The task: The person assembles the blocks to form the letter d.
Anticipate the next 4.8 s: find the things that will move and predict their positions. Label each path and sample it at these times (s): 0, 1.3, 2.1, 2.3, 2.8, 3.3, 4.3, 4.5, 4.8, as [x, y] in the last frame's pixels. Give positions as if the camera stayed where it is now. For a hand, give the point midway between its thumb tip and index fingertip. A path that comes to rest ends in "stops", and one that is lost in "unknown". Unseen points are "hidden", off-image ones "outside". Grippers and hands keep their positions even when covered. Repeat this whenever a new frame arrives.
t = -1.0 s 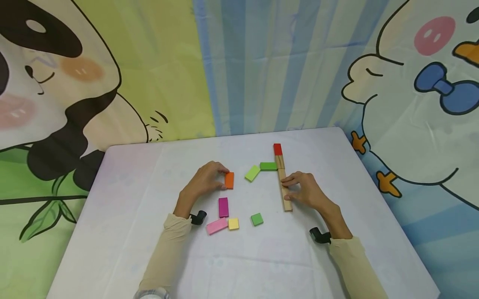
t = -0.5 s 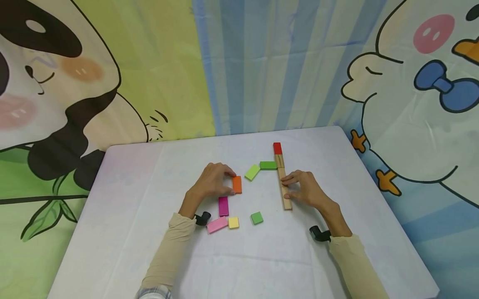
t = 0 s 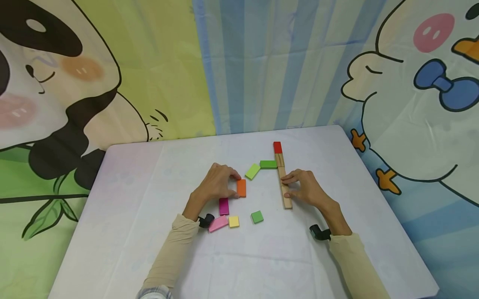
magenta rectangular block: [224, 206] [224, 206] [224, 206] [224, 206] [224, 206] [224, 206] [224, 198] stops
left hand: [238, 188] [242, 188] [242, 187] [242, 187] [243, 188] [242, 188] [220, 200] stops

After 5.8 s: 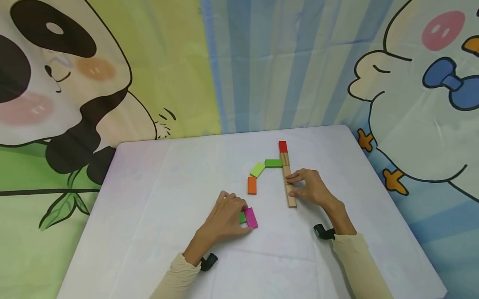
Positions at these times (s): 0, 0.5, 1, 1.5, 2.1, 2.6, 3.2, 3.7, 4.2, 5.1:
magenta rectangular block: [251, 218] [247, 215] [257, 210] [259, 205] stops
light pink rectangular block: [223, 220] [223, 220] [223, 220] [223, 220] [223, 220] [223, 220] [223, 220] [212, 222] [200, 224] [197, 229]
green square block: [242, 218] [237, 219] [232, 220] [225, 221] stops
left hand: [246, 220] [243, 219] [254, 213] [255, 212] [255, 210] [255, 210] [255, 206] [225, 208] [196, 227] [187, 233]

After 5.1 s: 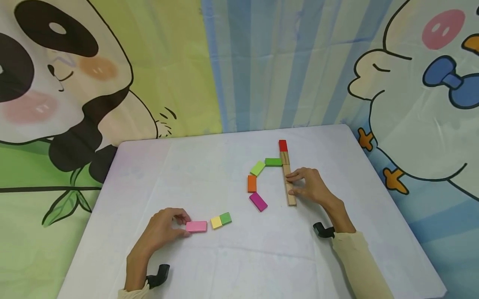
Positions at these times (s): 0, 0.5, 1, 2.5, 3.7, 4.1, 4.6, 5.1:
light pink rectangular block: [197, 227] [212, 217] [275, 241] [283, 212] [278, 209] stops
left hand: [187, 230] [202, 221] [266, 239] [274, 214] [269, 210] [269, 210] [267, 209] [229, 212]

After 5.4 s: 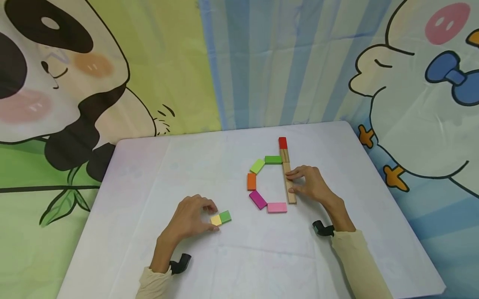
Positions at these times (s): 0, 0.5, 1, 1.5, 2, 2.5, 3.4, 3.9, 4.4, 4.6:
yellow square block: [216, 220] [212, 220] [254, 210] [283, 222] [295, 224] [298, 217] [295, 208] stops
left hand: [215, 224] [209, 223] [250, 212] [281, 224] [290, 229] [292, 223] [291, 209] [297, 210] [292, 208] [290, 209]

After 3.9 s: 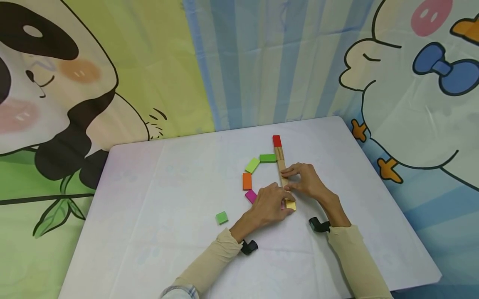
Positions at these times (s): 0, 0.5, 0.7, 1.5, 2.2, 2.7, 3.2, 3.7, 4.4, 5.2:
yellow square block: [291, 205] [289, 205] [289, 205] [287, 205] [284, 205] stops
left hand: [293, 207] [288, 206] [286, 206] [284, 206] [279, 206] [277, 207] [276, 207] [276, 206] [241, 189] [242, 182]

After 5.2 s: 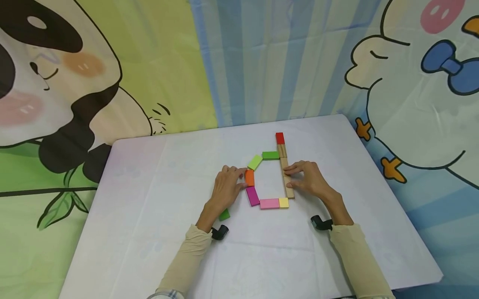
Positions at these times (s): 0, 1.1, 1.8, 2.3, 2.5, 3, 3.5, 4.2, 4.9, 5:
left hand: [245, 179] [244, 179] [247, 198] [246, 198] [246, 199] [245, 198] [244, 198] [221, 214] [225, 222] [227, 221]

